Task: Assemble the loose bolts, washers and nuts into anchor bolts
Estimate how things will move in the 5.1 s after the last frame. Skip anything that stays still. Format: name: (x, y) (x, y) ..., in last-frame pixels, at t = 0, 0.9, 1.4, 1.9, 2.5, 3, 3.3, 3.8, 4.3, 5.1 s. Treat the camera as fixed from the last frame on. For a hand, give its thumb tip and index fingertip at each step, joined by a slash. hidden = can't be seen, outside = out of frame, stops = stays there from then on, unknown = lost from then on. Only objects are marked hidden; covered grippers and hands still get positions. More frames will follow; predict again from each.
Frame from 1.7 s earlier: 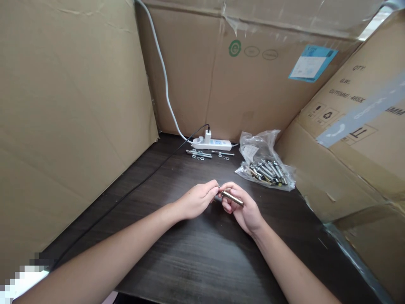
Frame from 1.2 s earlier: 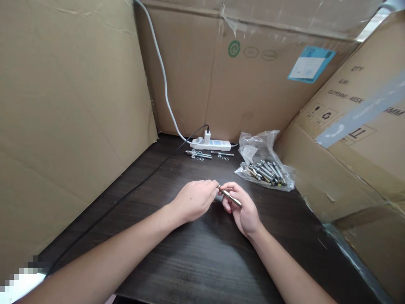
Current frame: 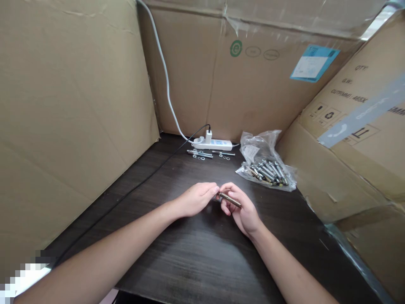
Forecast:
left hand: (219, 188)/(216, 200) (215, 194)/(221, 192) (220, 190)/(220, 197) (218, 186)/(216, 196) (221, 191)/(216, 199) (220, 192)/(221, 195) (220, 192)/(217, 200) stops

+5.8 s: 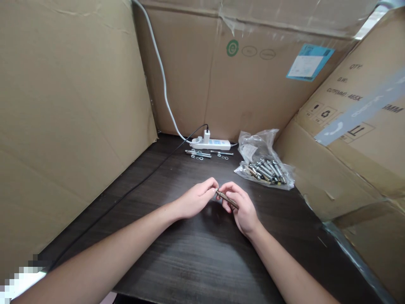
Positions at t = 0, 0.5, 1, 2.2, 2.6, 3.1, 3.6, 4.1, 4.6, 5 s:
brass-toned sleeve anchor bolt with nut: (227, 198) (226, 197) (227, 200) (214, 187) (235, 167) (289, 175) (281, 177) stops
left hand: (217, 189)/(219, 195) (214, 193)/(220, 186) (219, 190)/(217, 201) (211, 176)/(205, 185) (209, 176)/(205, 186) (214, 184)/(203, 192) (206, 192)/(208, 199) (202, 196)/(206, 199) stops
right hand: (226, 192)/(221, 193) (226, 192)/(221, 192) (225, 192)/(220, 194) (218, 194)/(215, 194) (241, 176)/(240, 176) (290, 179)/(290, 181) (292, 182)/(292, 176) (209, 161)/(207, 157) (207, 161)/(206, 160) (202, 158)/(201, 158)

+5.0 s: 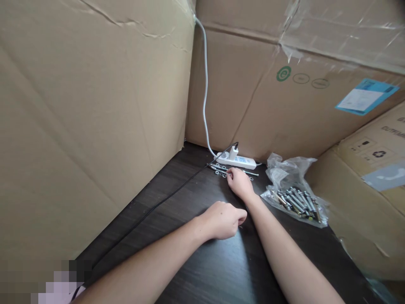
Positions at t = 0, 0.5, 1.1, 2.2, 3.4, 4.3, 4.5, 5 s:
steel bolt with sleeve: (222, 171) (223, 171) (235, 192) (244, 201) (235, 196) stops
flat steel washer: (224, 177) (224, 177) (224, 177) (224, 177) (224, 174) (242, 192) (241, 191) hidden
left hand: (233, 223)/(236, 226) (233, 221)/(235, 224) (239, 195)/(239, 196) (242, 206)/(250, 203) (235, 199)/(230, 204) (243, 193)/(230, 203) stops
right hand: (229, 174)/(227, 174) (227, 174)/(225, 174) (238, 202)/(234, 201) (250, 195)/(237, 196) (226, 177)/(225, 174) (245, 192)/(244, 192) (244, 189)/(242, 192) (232, 183)/(230, 183)

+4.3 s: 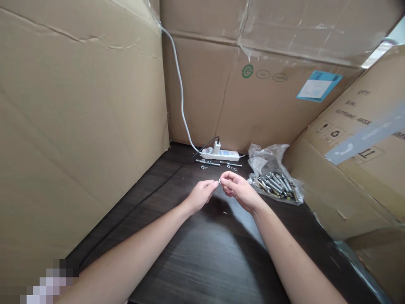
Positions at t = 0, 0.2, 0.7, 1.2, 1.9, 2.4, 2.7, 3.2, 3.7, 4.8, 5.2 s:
steel bolt with sleeve: (214, 184) (215, 184) (216, 184) (214, 185) (213, 185) (218, 189) (216, 187) (214, 185) (209, 182) (219, 196) (219, 195)
small spring washer: (206, 168) (206, 168) (206, 168) (206, 168) (215, 174) (224, 187) (222, 185) hidden hidden hidden hidden
steel hex nut: (202, 167) (202, 167) (202, 167) (202, 167) (202, 167) (202, 167) (202, 167) (202, 167) (202, 167) (228, 196) (228, 195)
left hand: (220, 182)/(211, 193) (220, 181)/(211, 191) (221, 181)/(210, 192) (221, 181)/(209, 193) (221, 181)/(210, 193) (225, 187)/(220, 200) (223, 186)/(225, 189) (223, 183)/(224, 185) (216, 179)/(217, 186) (227, 197)/(227, 201) (229, 195)/(228, 199)
right hand: (220, 180)/(222, 181) (220, 178)/(220, 181) (214, 176)/(213, 176) (207, 170)/(207, 170) (217, 174)/(215, 175) (227, 190)/(225, 187) (226, 191)/(223, 185) (224, 193)/(220, 182) (207, 174)/(206, 170) (231, 200)/(227, 194) (232, 199)/(226, 191)

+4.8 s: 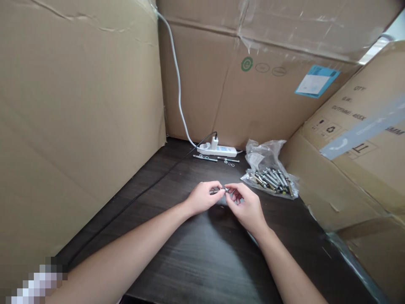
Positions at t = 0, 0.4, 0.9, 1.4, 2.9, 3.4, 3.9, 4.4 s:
left hand: (224, 192)/(224, 196) (226, 189)/(225, 194) (227, 189)/(225, 195) (228, 188)/(224, 196) (227, 191)/(223, 197) (229, 197)/(227, 201) stops
right hand: (228, 194)/(224, 188) (229, 193)/(223, 186) (231, 192)/(224, 186) (229, 192)/(224, 187) (228, 190)/(226, 193) (231, 189)/(229, 203) (232, 189)/(230, 202) (232, 189)/(232, 205)

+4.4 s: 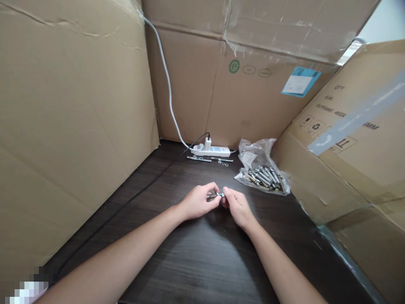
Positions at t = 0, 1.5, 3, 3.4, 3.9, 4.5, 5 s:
steel bolt with sleeve: (213, 196) (213, 196) (214, 191) (216, 191) (217, 193) (224, 192) (222, 189)
steel hex nut: (222, 194) (221, 194) (221, 187) (221, 187) (218, 181) (219, 184) (220, 187)
left hand: (220, 199)/(219, 199) (220, 199)/(219, 199) (221, 191)/(220, 191) (220, 191)/(222, 192) (220, 186)/(221, 187) (223, 190)/(226, 187) (219, 187)/(219, 185)
right hand: (225, 188)/(225, 204) (223, 192)/(221, 200) (216, 191)/(208, 201) (215, 193)/(208, 203) (219, 188)/(212, 202) (225, 186)/(220, 191) (223, 189)/(223, 194)

